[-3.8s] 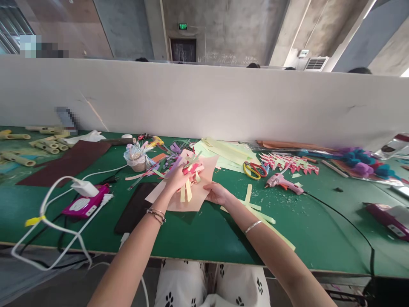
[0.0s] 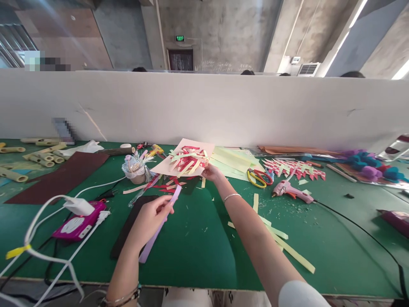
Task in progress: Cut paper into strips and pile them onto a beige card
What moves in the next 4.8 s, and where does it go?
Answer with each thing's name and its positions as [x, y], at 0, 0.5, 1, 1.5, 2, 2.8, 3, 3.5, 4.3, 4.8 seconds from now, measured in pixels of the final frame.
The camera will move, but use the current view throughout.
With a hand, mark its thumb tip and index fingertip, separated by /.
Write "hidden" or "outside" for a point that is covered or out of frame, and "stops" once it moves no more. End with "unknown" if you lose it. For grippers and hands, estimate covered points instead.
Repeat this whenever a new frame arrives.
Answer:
beige card: hidden [187, 178] [211, 197] [233, 186] [239, 164] [233, 174] [233, 173] [234, 173] [242, 154] [235, 148]
long purple paper strip: [161, 222] [156, 179] [202, 176] [246, 149] stops
left hand: [174, 203]/[175, 200] [159, 174]/[160, 171] [215, 163]/[214, 159] [173, 172]/[173, 168] [191, 201]/[190, 188] [129, 242]/[122, 223] [130, 241]/[123, 223] [129, 241]/[123, 221] [186, 211]/[182, 195] [218, 164]/[210, 153]

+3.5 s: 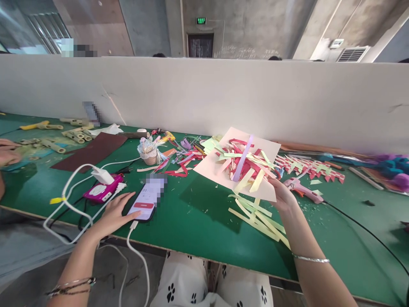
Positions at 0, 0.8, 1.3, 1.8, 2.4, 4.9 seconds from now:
beige card: [239, 163] [250, 145] [242, 139] [246, 141] [249, 143] [234, 156]
left hand: [139, 209]/[135, 193] [189, 191]/[186, 177] [224, 153]/[217, 142] [205, 156]/[207, 157] [200, 171]/[199, 164] unknown
right hand: [262, 180]/[260, 173] [274, 163]/[272, 156] [266, 155]/[265, 148] unknown

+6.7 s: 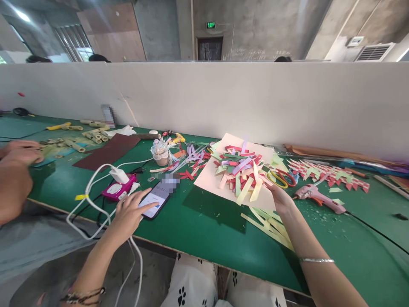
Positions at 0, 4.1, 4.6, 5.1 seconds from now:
beige card: [238, 171] [239, 182] [241, 180] [247, 173]
left hand: [138, 211]/[157, 203] [161, 193]/[157, 181] [165, 192]/[157, 178] [183, 181]/[195, 173]

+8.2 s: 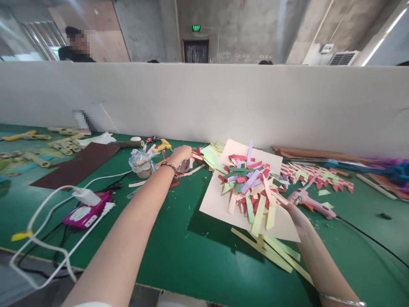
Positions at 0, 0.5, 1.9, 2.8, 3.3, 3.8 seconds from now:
beige card: [249, 188] [232, 191] [239, 184] [241, 188] [229, 194] [212, 222]
bunch of red and pink paper strips: [203, 157] [210, 144] [215, 212] stops
right hand: [269, 200]/[261, 189] [260, 205]/[254, 190] [263, 198]/[254, 190] [264, 197]/[251, 195] [254, 207]/[248, 193] [239, 227]/[234, 213]

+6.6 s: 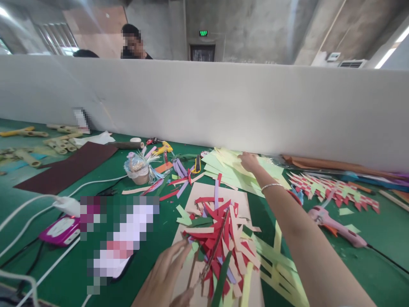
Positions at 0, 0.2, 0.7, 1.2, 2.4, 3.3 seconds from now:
long purple paper strip: [217, 195] [217, 195] [217, 197] [225, 193] [226, 194] [220, 175]
short light green paper strip: [184, 215] [184, 215] [184, 215] [198, 227] [145, 241] [213, 222]
left hand: [184, 285]/[191, 248] [178, 254]/[191, 226] [177, 229]/[192, 215] [173, 228]/[190, 216] [98, 257]/[123, 226] outside/[257, 270]
right hand: [243, 160]/[237, 158] [232, 171]/[221, 169] [222, 182]/[214, 183] [231, 177]/[228, 179] [232, 170]/[229, 174] [225, 142]/[219, 144]

